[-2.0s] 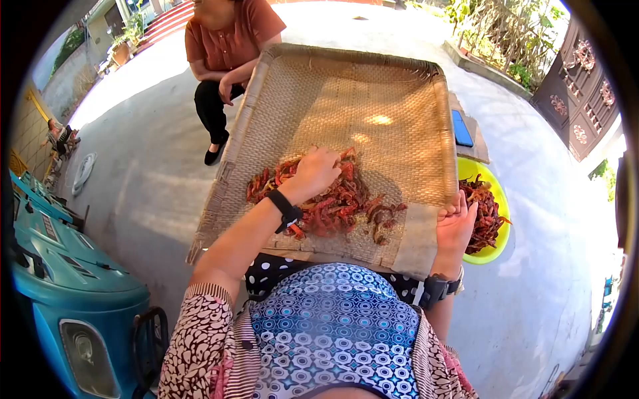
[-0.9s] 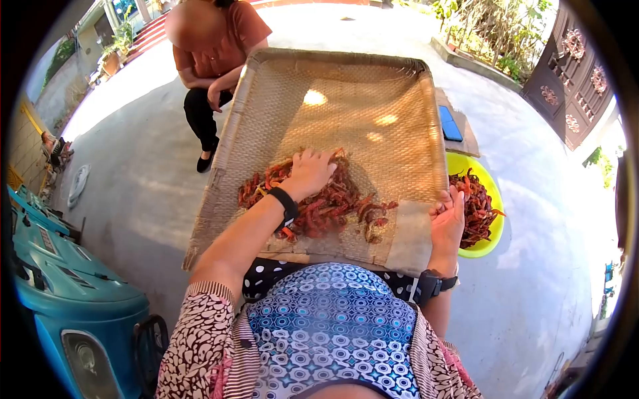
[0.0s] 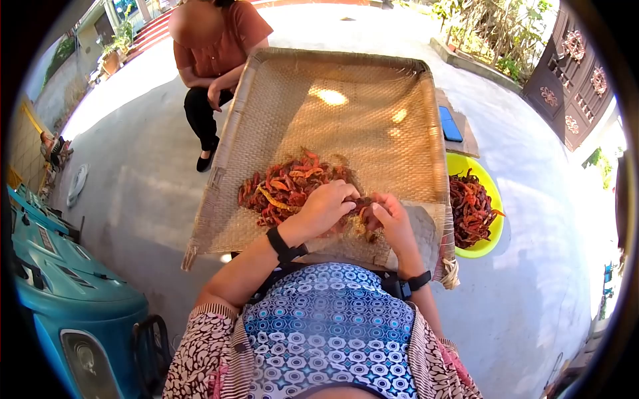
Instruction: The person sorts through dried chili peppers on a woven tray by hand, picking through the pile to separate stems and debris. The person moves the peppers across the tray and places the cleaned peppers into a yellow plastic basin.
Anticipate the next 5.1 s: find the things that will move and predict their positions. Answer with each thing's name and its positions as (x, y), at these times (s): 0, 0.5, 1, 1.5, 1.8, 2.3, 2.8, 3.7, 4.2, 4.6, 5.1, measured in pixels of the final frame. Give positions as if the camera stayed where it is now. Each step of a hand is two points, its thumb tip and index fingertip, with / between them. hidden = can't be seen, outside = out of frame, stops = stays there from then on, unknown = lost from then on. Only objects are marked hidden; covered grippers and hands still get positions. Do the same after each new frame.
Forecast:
orange-red dried chili: hidden hidden hidden hidden (361, 217) (467, 186) hidden hidden hidden hidden hidden
left hand: (355, 206)/(354, 199) (349, 210)/(347, 209) (332, 190)/(330, 182) (331, 181)/(329, 175) (360, 227)/(358, 221) (314, 175)/(319, 167) (320, 168)/(320, 164) (341, 191)/(339, 195) (348, 206)/(347, 208) (312, 161)/(304, 148) (332, 174)/(327, 171)
right hand: (374, 204)/(370, 205) (453, 198)/(445, 192) (398, 205)/(394, 204) (406, 203)/(399, 199) (363, 219)/(361, 218) (458, 197)/(448, 192) (366, 198)/(363, 196) (409, 196)/(400, 201) (361, 223)/(362, 230) (460, 184)/(447, 179) (404, 199)/(397, 195)

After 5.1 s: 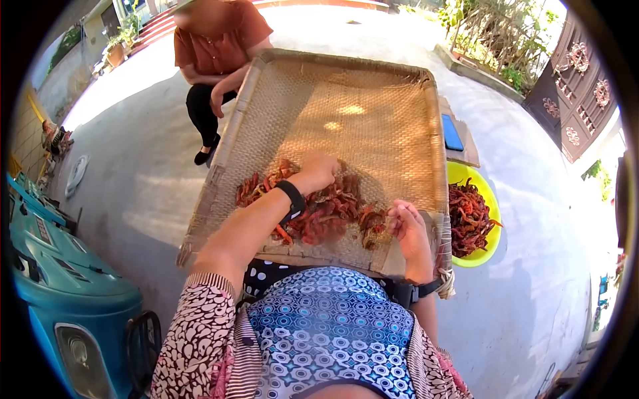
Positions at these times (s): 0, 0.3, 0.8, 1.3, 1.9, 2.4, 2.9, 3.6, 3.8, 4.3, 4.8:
left hand: (332, 178)/(327, 175) (357, 191)/(360, 186) (335, 173)/(341, 169) (341, 186)/(342, 181) (331, 195)/(327, 192) (335, 206)/(334, 203) (345, 217)/(347, 208) (322, 197)/(325, 194) (320, 197)/(323, 195) (327, 206)/(328, 193) (331, 209)/(329, 201)
right hand: (402, 207)/(396, 202) (391, 211)/(386, 208) (387, 213)/(382, 211) (378, 198)/(382, 190) (443, 190)/(438, 187) (377, 205)/(374, 209) (355, 214)/(357, 219) (341, 196)/(342, 184) (338, 199)/(344, 196) (338, 204)/(343, 202) (352, 205)/(352, 206)

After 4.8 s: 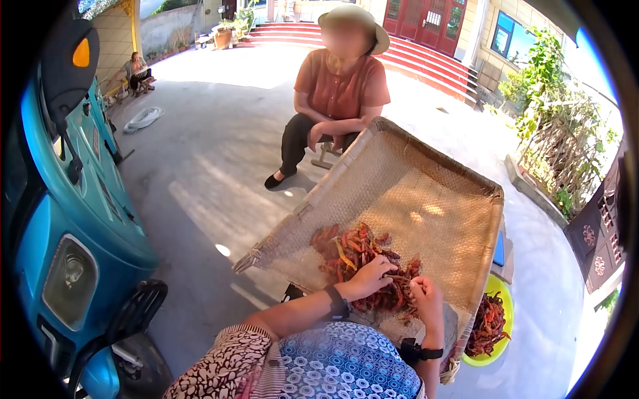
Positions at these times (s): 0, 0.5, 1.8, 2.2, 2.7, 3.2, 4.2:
dark brown dried chili: hidden hidden hidden (409, 286) (486, 287) hidden hidden
left hand: (392, 281)/(393, 274) (389, 283)/(392, 279) (388, 259)/(391, 255) (408, 278)/(408, 275) (388, 262)/(394, 257) (388, 260)/(388, 258) (410, 280)/(409, 276)
right hand: (412, 284)/(411, 285) (487, 294)/(481, 290) (473, 288)/(466, 289) (419, 287)/(414, 287) (490, 294)/(480, 289) (420, 287)/(420, 283) (424, 283)/(421, 282)

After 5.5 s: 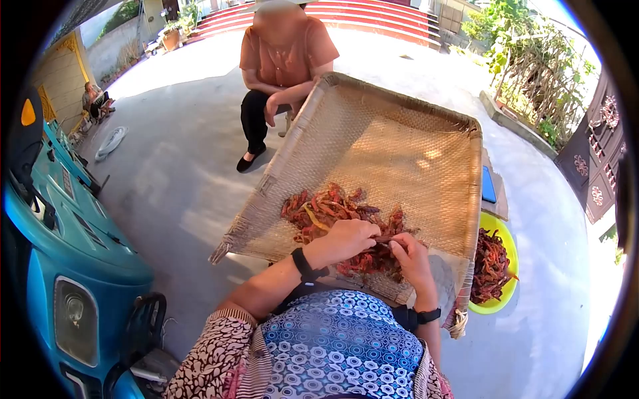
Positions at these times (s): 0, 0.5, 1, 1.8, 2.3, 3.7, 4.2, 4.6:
long orange-red dried chili: hidden hidden (387, 235) (498, 228) hidden hidden hidden hidden
red dried chili: hidden hidden hidden hidden hidden hidden (384, 242) (475, 231)
left hand: (372, 244)/(375, 238) (343, 217)/(346, 209) (376, 239)/(376, 232) (366, 226)/(368, 218) (364, 225)/(366, 218) (363, 240)/(359, 237) (374, 241)/(374, 235) (356, 249)/(352, 242)
right hand: (392, 243)/(392, 242) (473, 239)/(465, 234) (394, 238)/(391, 235) (482, 244)/(479, 243) (389, 252)/(390, 243) (462, 240)/(456, 235) (392, 248)/(389, 248) (484, 243)/(476, 237)

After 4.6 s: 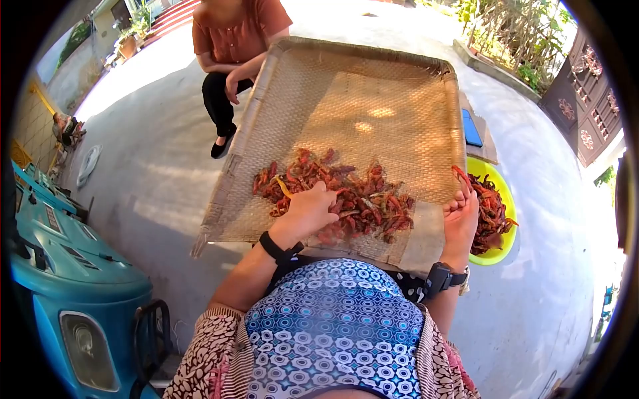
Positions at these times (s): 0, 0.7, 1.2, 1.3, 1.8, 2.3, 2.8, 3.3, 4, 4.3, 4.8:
long yellow dried chili: (285, 189) (285, 189) (285, 189) (285, 189) (285, 189) (285, 189) (285, 189) (285, 189) (285, 189) (301, 188) (330, 186)
dark red dried chili: hidden hidden hidden (358, 202) (396, 186) hidden hidden hidden hidden hidden hidden
left hand: (335, 214)/(329, 208) (335, 208)/(329, 201) (340, 200)/(339, 197) (346, 203)/(346, 199) (327, 192)/(328, 182) (343, 185)/(343, 180) (337, 196)/(337, 190) (352, 198)/(351, 193) (337, 191)/(338, 183) (279, 182)/(283, 177) (309, 182)/(311, 180)
right hand: (474, 190)/(465, 185) (422, 193)/(417, 196) (388, 200)/(383, 194) (369, 208)/(367, 202) (400, 199)/(399, 202) (408, 194)/(400, 191) (413, 195)/(410, 194) (400, 196)/(395, 192) (396, 193)/(394, 194) (472, 189)/(463, 183) (396, 193)/(389, 189)

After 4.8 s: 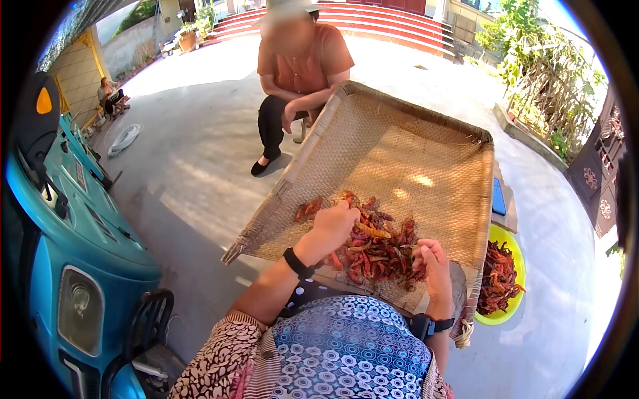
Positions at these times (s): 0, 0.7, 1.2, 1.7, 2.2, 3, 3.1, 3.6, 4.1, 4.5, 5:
long yellow dried chili: (371, 230) (388, 251) (506, 261) hidden hidden hidden hidden hidden hidden hidden hidden
red dried chili: hidden hidden hidden hidden hidden hidden (396, 242) (447, 242) hidden hidden hidden
small red dried chili: hidden hidden hidden hidden hidden hidden hidden hidden (392, 249) (457, 263) hidden
left hand: (352, 223)/(355, 221) (372, 244)/(373, 243) (312, 205)/(311, 201) (375, 238)/(373, 233) (372, 234)/(368, 223) (372, 234)/(375, 227) (383, 247)/(387, 239) (376, 235)/(378, 227) (387, 240)/(387, 235) (383, 236)/(382, 234) (390, 245)/(391, 239)
right hand: (426, 247)/(420, 242) (403, 254)/(399, 252) (489, 254)/(484, 246) (397, 249)/(394, 243) (406, 250)/(404, 249) (418, 247)/(416, 241) (404, 249)/(403, 243) (459, 244)/(452, 243) (395, 257)/(393, 262) (462, 248)/(453, 250) (397, 252)/(396, 254)

